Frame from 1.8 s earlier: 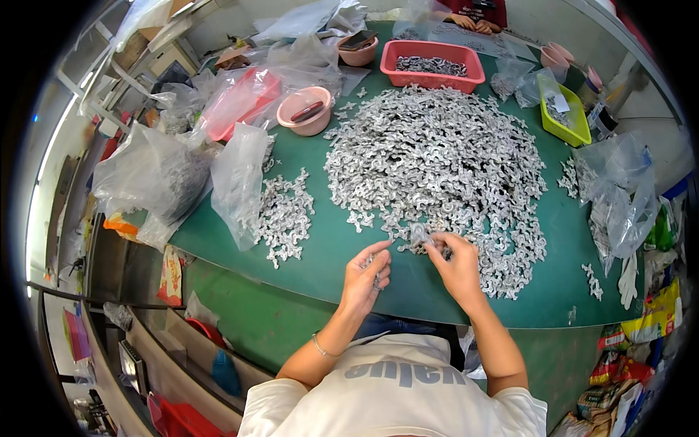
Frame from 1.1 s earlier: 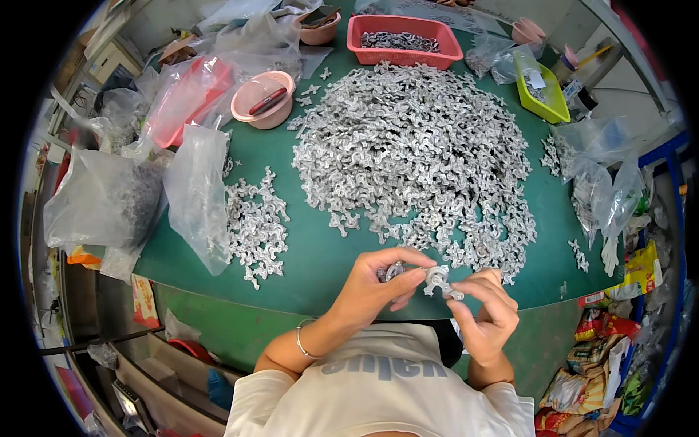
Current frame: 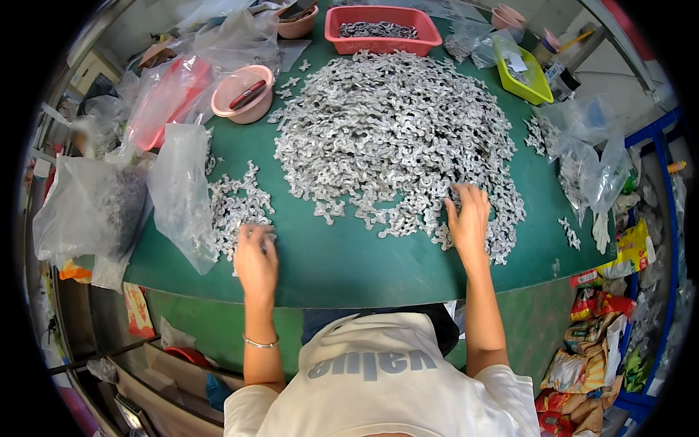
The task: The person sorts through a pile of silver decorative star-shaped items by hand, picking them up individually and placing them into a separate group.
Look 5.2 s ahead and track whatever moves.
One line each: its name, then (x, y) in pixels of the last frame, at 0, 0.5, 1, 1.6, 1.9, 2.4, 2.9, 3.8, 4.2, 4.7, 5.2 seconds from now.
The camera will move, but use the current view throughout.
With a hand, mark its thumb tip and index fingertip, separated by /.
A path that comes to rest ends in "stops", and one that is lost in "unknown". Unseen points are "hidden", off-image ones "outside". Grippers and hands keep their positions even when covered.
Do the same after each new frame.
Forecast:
bunch of silver metal pieces: (346, 267) (332, 267) (365, 264) (361, 284) (361, 289) (360, 272) (350, 272) (362, 281) (376, 290) (380, 311) (384, 319)
silver star-shaped piece: hidden (468, 209) (414, 256) (419, 267) (418, 272) (478, 243) (573, 243) hidden hidden hidden hidden
silver star-shaped piece: hidden hidden hidden hidden hidden hidden hidden (440, 220) (416, 282) (422, 297) (426, 304)
left hand: (266, 238)/(269, 231) (346, 259)/(349, 249) (393, 262)/(399, 251) (395, 286)/(397, 265) (394, 291)/(397, 271) (387, 276)/(388, 256) (368, 260)/(376, 256) (383, 275)/(388, 268) (406, 290)/(405, 273) (408, 303)/(409, 292) (411, 316)/(408, 304)
right hand: (451, 200)/(456, 187) (459, 213)/(461, 214) (426, 256)/(427, 248) (432, 264)/(430, 251) (430, 269)/(429, 257) (489, 247)/(488, 238) (566, 250)/(573, 248) (439, 226)/(440, 212) (428, 282)/(425, 266) (430, 297)/(429, 282) (432, 299)/(430, 286)

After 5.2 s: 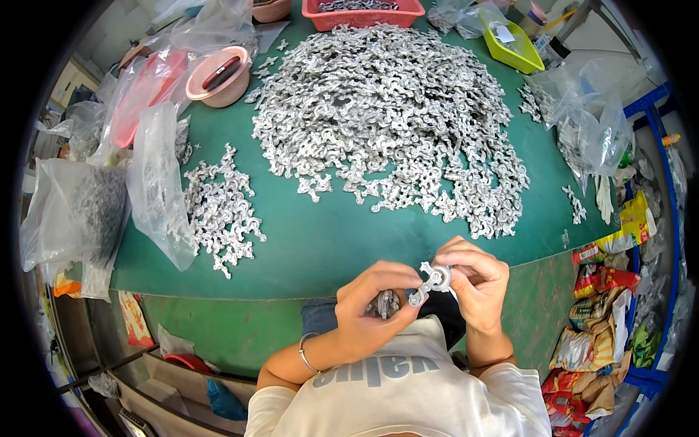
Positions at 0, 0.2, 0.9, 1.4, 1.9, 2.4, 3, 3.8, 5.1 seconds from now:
bunch of silver metal pieces: (384, 304) (386, 306) (384, 302) (381, 303) (380, 297) (259, 246) (291, 268) (326, 266) (264, 255)
silver star-shaped piece: (434, 281) (436, 283) (430, 279) (426, 280) (425, 276) (275, 218) hidden hidden hidden
silver star-shaped piece: hidden hidden hidden hidden hidden hidden (414, 195) (380, 245) (260, 194)
left hand: (416, 298)/(412, 282) (418, 301)/(414, 285) (412, 295)/(411, 283) (406, 294)/(410, 284) (410, 294)/(407, 281) (270, 232)/(262, 224) (301, 251)/(296, 236) (341, 257)/(347, 241) (273, 238)/(268, 221)
right hand: (440, 275)/(436, 259) (442, 273)/(438, 259) (435, 267)/(427, 256) (432, 269)/(423, 257) (432, 267)/(428, 255) (442, 191)/(444, 171) (409, 200)/(414, 185) (396, 257)/(397, 245) (397, 186)/(400, 179)

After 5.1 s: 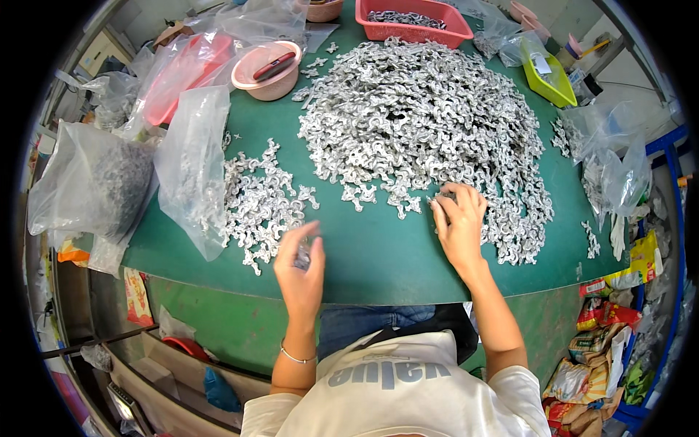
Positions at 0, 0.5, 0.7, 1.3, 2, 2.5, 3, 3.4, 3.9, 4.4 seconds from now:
bunch of silver metal pieces: (303, 257) (377, 267) (377, 271) (378, 277) (387, 285) (390, 285) (388, 285) (387, 289) (379, 275) (375, 276)
silver star-shaped piece: (446, 198) (422, 260) (424, 265) (423, 276) (433, 280) (433, 281) (434, 282) (429, 283) (389, 267) hidden
left hand: (313, 241)/(311, 224) (405, 267)/(408, 243) (409, 273)/(411, 247) (411, 277)/(411, 257) (418, 284)/(423, 259) (417, 283)/(428, 262) (416, 278)/(424, 259) (418, 288)/(424, 269) (377, 248)/(389, 247) (373, 246)/(381, 238)
right hand: (437, 205)/(441, 200) (431, 250)/(420, 249) (432, 256)/(423, 253) (432, 281)/(426, 263) (439, 292)/(424, 277) (441, 295)/(422, 279) (431, 300)/(429, 273) (430, 290)/(441, 271) (418, 273)/(423, 251) (431, 220)/(432, 215)

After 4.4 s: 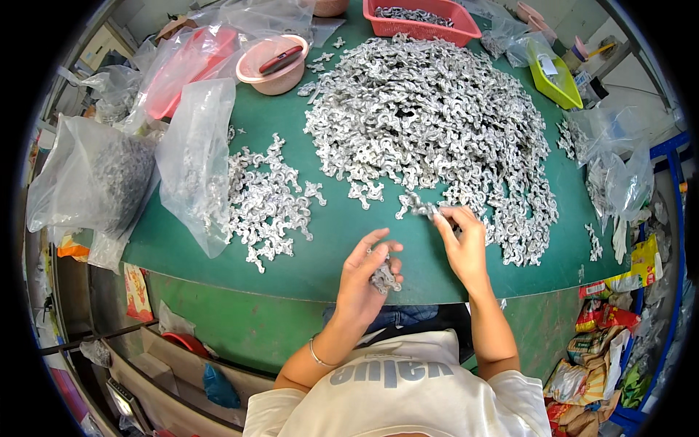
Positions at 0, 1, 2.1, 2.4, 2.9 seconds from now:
bunch of silver metal pieces: (382, 275) (386, 284) (389, 293) (383, 282) (387, 288)
silver star-shaped piece: (428, 211) (436, 272) (396, 290) hidden hidden
silver star-shaped piece: hidden (423, 202) (423, 202) (430, 206) (433, 275)
left hand: (380, 244)/(389, 237) (416, 280)/(416, 272) (405, 269)/(407, 268) (395, 267)/(398, 258) (417, 291)/(419, 273)
right hand: (438, 219)/(439, 214) (454, 263)/(440, 273) (432, 222)/(440, 216) (435, 216)/(439, 209) (440, 274)/(442, 257)

